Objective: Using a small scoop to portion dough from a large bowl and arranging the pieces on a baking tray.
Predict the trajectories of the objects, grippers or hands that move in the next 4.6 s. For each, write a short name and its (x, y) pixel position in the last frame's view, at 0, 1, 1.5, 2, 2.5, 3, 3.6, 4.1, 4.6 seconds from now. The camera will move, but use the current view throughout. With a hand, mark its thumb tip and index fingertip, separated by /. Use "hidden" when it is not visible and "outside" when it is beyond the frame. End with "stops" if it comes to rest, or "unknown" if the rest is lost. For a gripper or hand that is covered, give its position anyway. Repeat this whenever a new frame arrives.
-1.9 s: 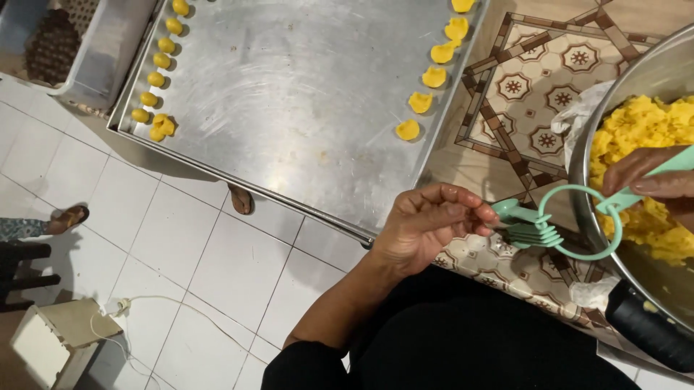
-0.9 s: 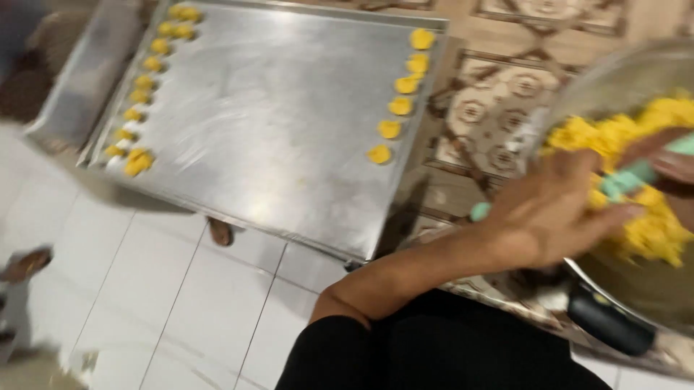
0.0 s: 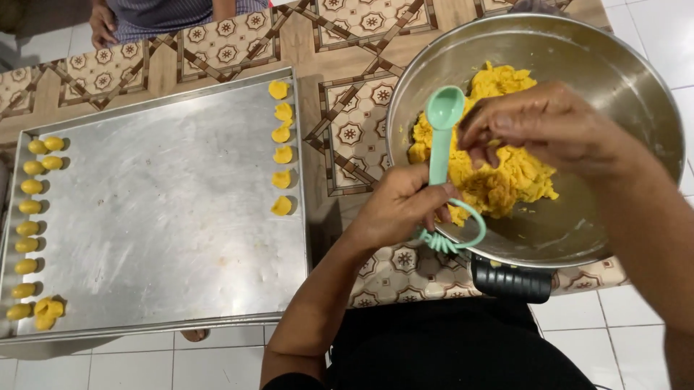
mint green measuring spoon set on a ring: (439, 179) (465, 200) (464, 203) (464, 207) (460, 208) (452, 207) (460, 210) stops
small piece of yellow dough: hidden (526, 99) (480, 128) (482, 126) (482, 124) (486, 122) (498, 133) stops
left hand: (452, 184)/(458, 192) (470, 150)/(479, 169) (472, 154)/(474, 173) (476, 161)/(471, 170) (476, 151)/(488, 159) (474, 145)/(488, 158) (485, 159)/(490, 170) (482, 157)/(488, 166) (486, 162)/(491, 174)
right hand: (494, 140)/(467, 151) (535, 100)/(524, 89) (487, 129)/(485, 119) (484, 134)/(481, 115) (480, 132)/(475, 111) (508, 114)/(489, 105) (510, 128)/(494, 123) (497, 132)/(490, 108) (489, 136)/(471, 128)

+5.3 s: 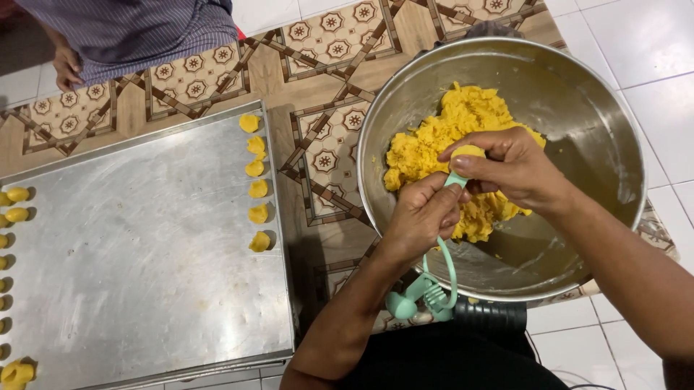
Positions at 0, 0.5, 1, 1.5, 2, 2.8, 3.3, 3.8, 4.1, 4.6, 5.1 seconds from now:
small piece of yellow dough: (467, 155) (471, 155) (469, 164) (465, 160) (468, 158) (470, 169) (469, 163) (462, 168) (471, 166) (464, 163) (462, 165)
left hand: (457, 183)/(469, 198) (458, 187)/(468, 198) (459, 187)/(468, 202) (456, 182)/(466, 198) (458, 188)/(467, 204) (460, 193)/(472, 210) (459, 192)/(465, 208) (456, 192)/(453, 208) (458, 193)/(466, 210) stops
right hand: (450, 163)/(440, 155) (450, 158)/(445, 161) (456, 148)/(450, 164) (465, 141)/(448, 162) (451, 165)/(447, 171) (462, 147)/(447, 167) (494, 152)/(468, 137) (475, 162)/(445, 152) (493, 138)/(459, 149) (476, 143)/(485, 182) (460, 160)/(462, 181)

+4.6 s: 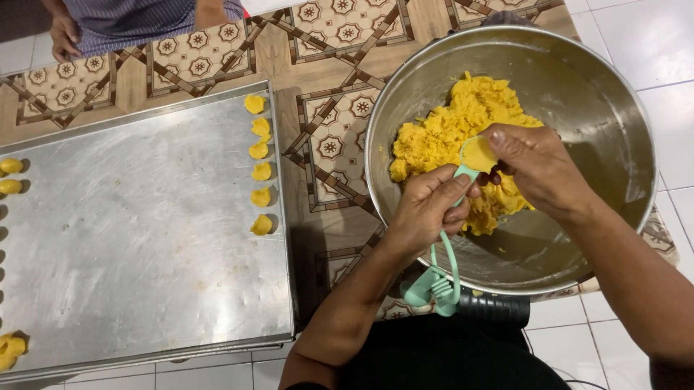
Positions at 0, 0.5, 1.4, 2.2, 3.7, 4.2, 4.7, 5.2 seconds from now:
right hand: (492, 133)/(497, 174) (475, 149)/(474, 171) (467, 164)/(459, 168) (473, 153)/(461, 165) (497, 152)/(485, 132) (494, 148)/(473, 136) (473, 152)/(459, 148) (461, 160)/(456, 162)

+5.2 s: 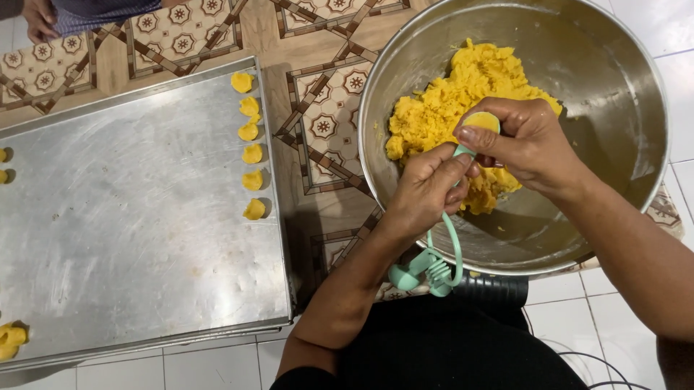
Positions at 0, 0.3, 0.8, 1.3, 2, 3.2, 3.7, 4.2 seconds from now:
right hand: (461, 135)/(455, 138) (463, 131)/(456, 140) (467, 122)/(456, 137) (477, 114)/(454, 131) (468, 125)/(455, 134) (477, 111)/(457, 141) (466, 133)/(487, 149) (460, 137)/(454, 138)

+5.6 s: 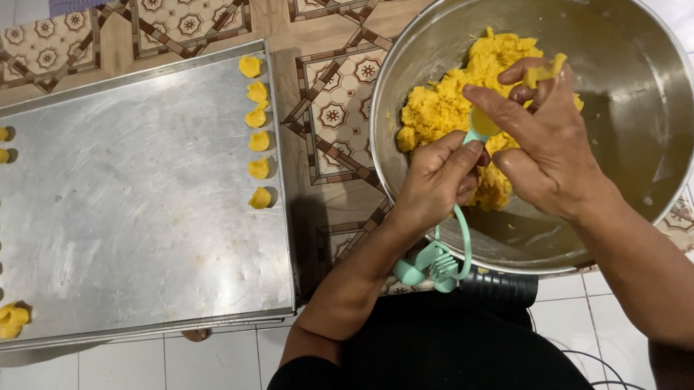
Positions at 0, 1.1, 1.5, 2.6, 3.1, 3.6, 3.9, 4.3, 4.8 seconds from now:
small piece of yellow dough: (485, 119) (489, 114) (489, 115) (493, 113) (501, 116) (504, 115) (498, 120) (499, 125) (493, 115)
left hand: (476, 146)/(480, 166) (477, 143)/(486, 161) (479, 145)/(488, 166) (481, 147)/(489, 166) (485, 150)/(494, 169) (487, 151)/(494, 171) (484, 150)/(490, 170) (487, 153)/(497, 169) (480, 144)/(486, 167)
right hand: (513, 137)/(472, 89) (505, 112)/(487, 100) (500, 106)/(482, 99) (489, 124)/(487, 121) (491, 118)/(480, 115) (481, 121)/(475, 121) (492, 114)/(472, 119) (500, 104)/(483, 122) (525, 89)/(515, 63)

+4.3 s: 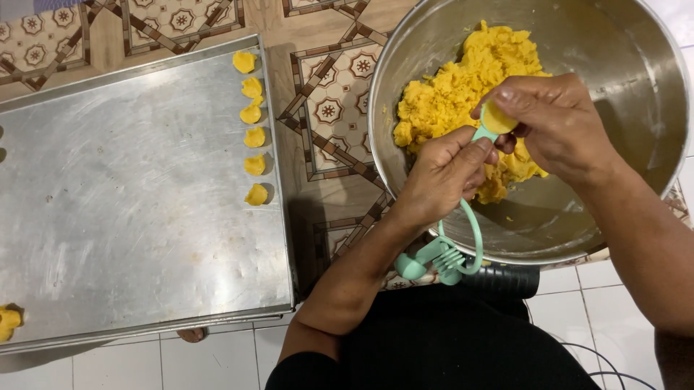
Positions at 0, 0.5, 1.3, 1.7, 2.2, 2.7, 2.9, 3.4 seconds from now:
left hand: (485, 144)/(495, 161) (479, 135)/(485, 158) (481, 146)/(468, 161) (482, 147)/(487, 161) (476, 147)/(485, 158) (483, 145)/(488, 160) (482, 145)/(489, 160) (480, 150)/(483, 164)
right hand: (498, 95)/(482, 113) (523, 80)/(512, 54) (523, 73)/(501, 72) (495, 99)/(476, 96) (541, 77)/(524, 100) (522, 124)/(499, 94) (513, 127)/(495, 100) (492, 142)/(487, 112)

